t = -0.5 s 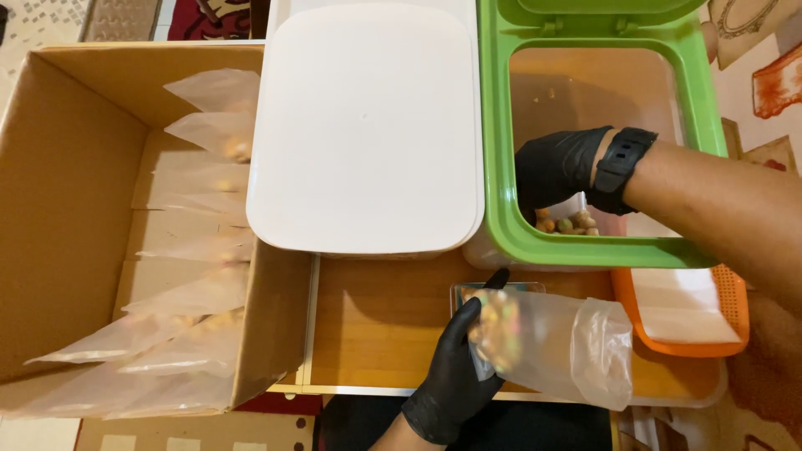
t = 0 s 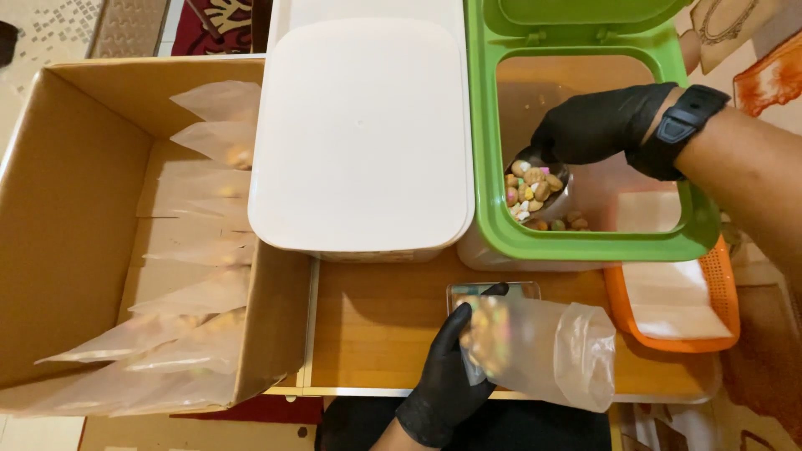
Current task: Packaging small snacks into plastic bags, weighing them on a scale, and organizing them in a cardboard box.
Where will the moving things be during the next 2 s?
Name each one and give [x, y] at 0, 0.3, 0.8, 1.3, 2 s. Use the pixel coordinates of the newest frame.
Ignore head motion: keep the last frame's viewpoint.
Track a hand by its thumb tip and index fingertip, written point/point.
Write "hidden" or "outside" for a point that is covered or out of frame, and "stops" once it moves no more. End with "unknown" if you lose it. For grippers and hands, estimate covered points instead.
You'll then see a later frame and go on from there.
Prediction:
clear plastic bag with snacks: [536, 348] [503, 350] [464, 318] [451, 293] [493, 289]
metal scoop: [535, 188] [542, 175] [557, 162] [551, 224] [553, 262]
scoopful of small iced biscuits: [530, 190] [541, 175] [557, 161] [550, 227] [494, 288]
left hand: [467, 305]/[498, 299] [437, 315]/[470, 309] [401, 310]/[444, 287] [391, 316]/[419, 275] [426, 301]/[467, 269]
right hand: [540, 161]/[549, 173] [560, 138]/[569, 154] [577, 133]/[550, 134] [562, 187]/[560, 176] [617, 262]/[641, 261]

